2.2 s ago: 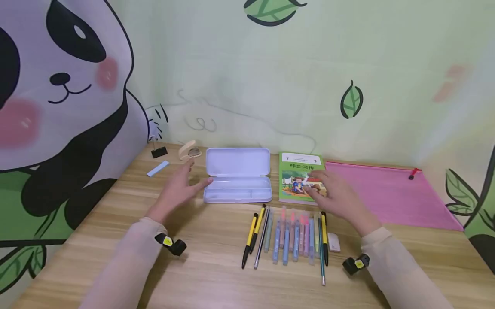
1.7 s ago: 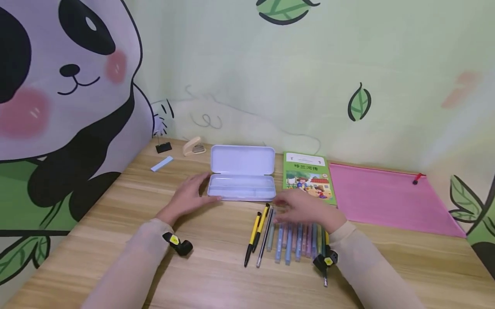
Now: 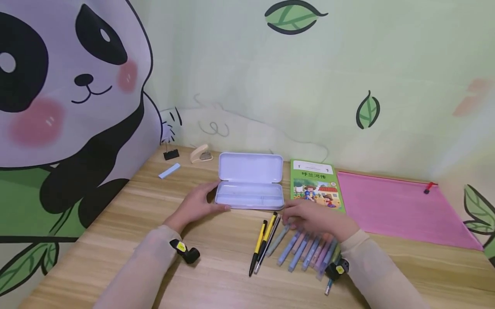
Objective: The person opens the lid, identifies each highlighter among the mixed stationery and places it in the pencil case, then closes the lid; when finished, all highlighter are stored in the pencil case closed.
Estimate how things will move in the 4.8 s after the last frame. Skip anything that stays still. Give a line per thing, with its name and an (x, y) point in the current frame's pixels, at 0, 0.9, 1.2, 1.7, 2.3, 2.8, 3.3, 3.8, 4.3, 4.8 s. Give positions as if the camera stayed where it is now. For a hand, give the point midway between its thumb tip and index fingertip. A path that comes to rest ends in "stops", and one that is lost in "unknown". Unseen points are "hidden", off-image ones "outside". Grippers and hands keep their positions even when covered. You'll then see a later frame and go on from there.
grey-green highlighter: (278, 239) (251, 177) (241, 181) (242, 187) stops
right hand: (282, 220) (263, 177) (250, 176) (252, 185) (253, 184) (250, 179) (257, 187) (286, 217) (287, 221) (284, 223)

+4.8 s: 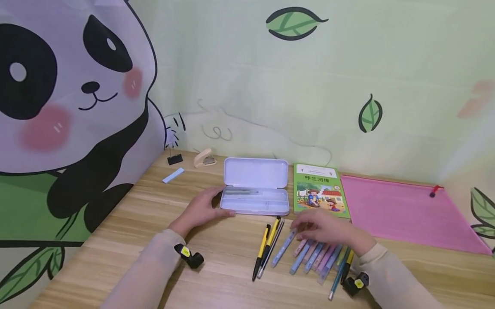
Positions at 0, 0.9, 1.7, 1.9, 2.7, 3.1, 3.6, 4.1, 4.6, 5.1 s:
blue highlighter: (284, 249) (282, 249) (282, 249) (283, 247) (291, 212) (287, 197) (250, 178) (256, 190) (253, 192) (252, 193)
right hand: (288, 227) (285, 229) (286, 229) (287, 228) (300, 200) (298, 191) (263, 174) (265, 183) (263, 188) (262, 189)

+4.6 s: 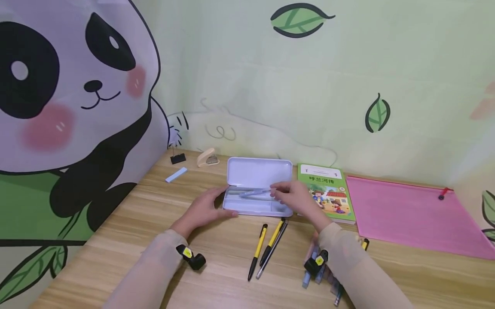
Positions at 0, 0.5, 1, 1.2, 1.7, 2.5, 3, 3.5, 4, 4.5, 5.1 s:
pink highlighter with coral tip: (311, 250) (311, 250) (311, 250) (311, 250) (311, 250) (311, 250) (311, 250) (311, 250) (293, 235) (292, 238) (292, 240)
right hand: (266, 188) (266, 190) (266, 190) (266, 190) (265, 191) (265, 188) (283, 206) (290, 217) (289, 219) (291, 221) (293, 223)

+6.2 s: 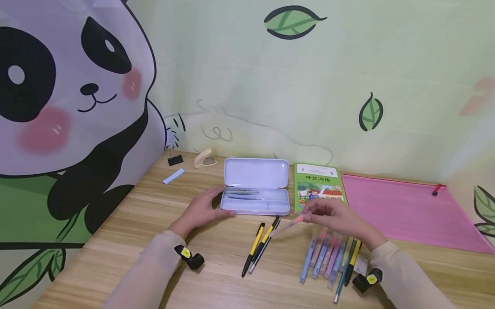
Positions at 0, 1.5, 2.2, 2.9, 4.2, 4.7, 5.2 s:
pink highlighter with coral tip: (289, 226) (254, 195) (252, 197) (248, 198) (245, 198) stops
right hand: (298, 211) (263, 188) (262, 193) (260, 195) (258, 198) (262, 191) (278, 207)

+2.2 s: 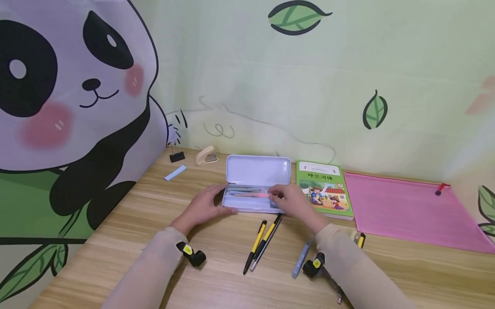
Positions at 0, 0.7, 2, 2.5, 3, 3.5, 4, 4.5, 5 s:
blue highlighter: (302, 259) (302, 259) (302, 259) (302, 259) (302, 259) (302, 259) (273, 243) (278, 245) (277, 241)
right hand: (264, 191) (262, 192) (260, 196) (264, 189) (280, 205) (279, 221) (277, 223) (281, 230) (282, 229)

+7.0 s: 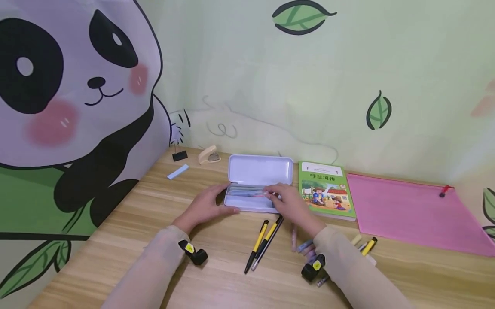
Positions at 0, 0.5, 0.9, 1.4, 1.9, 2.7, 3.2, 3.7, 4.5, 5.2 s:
right hand: (260, 190) (262, 191) (264, 191) (262, 193) (263, 192) (265, 192) (297, 207) (292, 220) (291, 226) (291, 220)

